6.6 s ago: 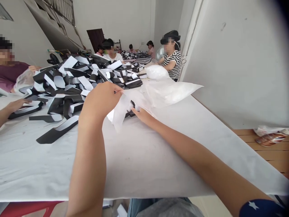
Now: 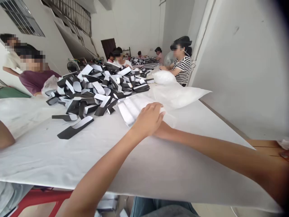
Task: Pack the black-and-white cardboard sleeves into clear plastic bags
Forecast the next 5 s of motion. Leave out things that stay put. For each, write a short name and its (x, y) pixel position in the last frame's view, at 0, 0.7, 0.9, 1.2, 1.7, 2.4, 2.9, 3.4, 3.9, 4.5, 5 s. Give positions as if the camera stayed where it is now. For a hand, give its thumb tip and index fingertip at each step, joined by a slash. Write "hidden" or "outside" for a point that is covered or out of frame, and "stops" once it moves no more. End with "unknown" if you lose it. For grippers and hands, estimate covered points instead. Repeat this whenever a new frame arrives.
clear plastic bag with cardboard sleeves: (138, 111) (138, 116) (140, 118) (143, 122) (142, 120) (143, 120) (143, 121) (143, 120) (142, 119) (143, 120) (144, 120)
stack of black-and-white cardboard sleeves: (144, 102) (155, 109) stops
left hand: (162, 112)/(162, 109) (135, 143)/(139, 132) (128, 145)/(133, 134) (129, 133)/(132, 133) (139, 135)/(144, 129) (138, 135)/(143, 129) (138, 136)/(143, 129) (132, 131)/(136, 126) (137, 141)/(141, 128) (121, 150)/(127, 135) (124, 154)/(124, 155)
right hand: (150, 130)/(143, 128) (162, 125)/(153, 125) (172, 127)/(161, 127) (172, 130)/(167, 135) (154, 130)/(147, 129) (157, 156)/(147, 156) unknown

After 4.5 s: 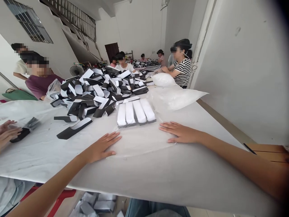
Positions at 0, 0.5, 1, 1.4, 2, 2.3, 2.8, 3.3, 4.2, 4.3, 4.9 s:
left hand: (115, 151)/(121, 137) (117, 156)/(117, 156) (112, 157)/(110, 162) (112, 159)/(118, 150) (113, 156)/(121, 146) (114, 154)/(121, 140) (115, 141)/(119, 139) unknown
right hand: (169, 140)/(159, 127) (165, 144)/(166, 147) (174, 143)/(177, 146) (177, 146)/(173, 143) (183, 154)/(188, 155) (176, 150)/(164, 132) (166, 139)/(156, 134) (163, 129)/(169, 137) (164, 131)/(163, 129) (162, 135)/(158, 127) (147, 149)/(137, 139)

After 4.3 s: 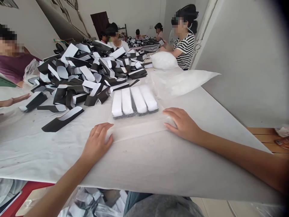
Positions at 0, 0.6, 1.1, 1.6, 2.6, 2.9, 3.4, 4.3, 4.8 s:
left hand: (112, 135)/(114, 127) (127, 145)/(133, 129) (127, 144)/(132, 130) (124, 139)/(127, 132) (113, 130)/(110, 133) (111, 131)/(110, 126) (126, 138)/(132, 129) (125, 142)/(129, 126) (111, 134)/(114, 129)
right hand: (165, 125)/(160, 115) (148, 140)/(136, 129) (151, 138)/(140, 129) (157, 129)/(149, 128) (158, 116)/(159, 118) (160, 115)/(157, 115) (152, 134)/(141, 126) (156, 128)/(150, 118) (161, 117)/(157, 120)

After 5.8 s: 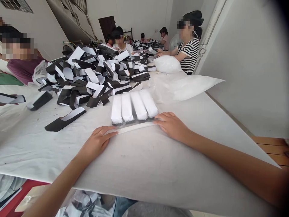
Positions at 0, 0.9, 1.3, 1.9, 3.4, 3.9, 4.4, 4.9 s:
large translucent pack of plastic bags: (187, 87) (187, 87) (187, 87) (187, 87) (180, 86) (179, 88) (173, 89) (173, 91)
left hand: (110, 137)/(118, 134) (133, 141)/(135, 130) (117, 140)/(121, 134) (108, 133)/(108, 134) unknown
right hand: (161, 123)/(154, 125) (156, 134)/(145, 127) (167, 127)/(158, 126) (168, 117)/(168, 123) (160, 100)/(156, 99) (158, 103)/(150, 93) (153, 103)/(148, 94) (157, 103)/(155, 99)

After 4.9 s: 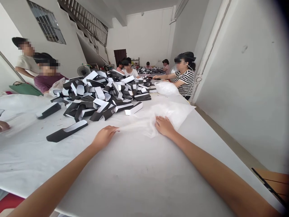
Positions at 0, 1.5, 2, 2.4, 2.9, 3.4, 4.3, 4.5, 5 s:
large translucent pack of plastic bags: (171, 114) (160, 116) stops
empty clear plastic bag: (135, 125) (114, 129) (109, 131) (102, 130) (116, 131) (118, 128) (123, 120) (121, 120) (121, 126)
left hand: (115, 130)/(120, 131) (96, 127)/(94, 131) (88, 129)/(88, 126) (102, 134)/(111, 129) (106, 130)/(109, 129) (101, 128)/(99, 129) (105, 133)/(106, 127) (110, 135)/(107, 126) (102, 137)/(96, 125)
right hand: (156, 123)/(154, 118) (132, 133)/(129, 131) (127, 137)/(122, 138) (126, 130)/(125, 139) (144, 112)/(138, 109) (135, 122)/(134, 126) (145, 117)/(146, 112) (137, 122)/(139, 116) (147, 128)/(138, 118)

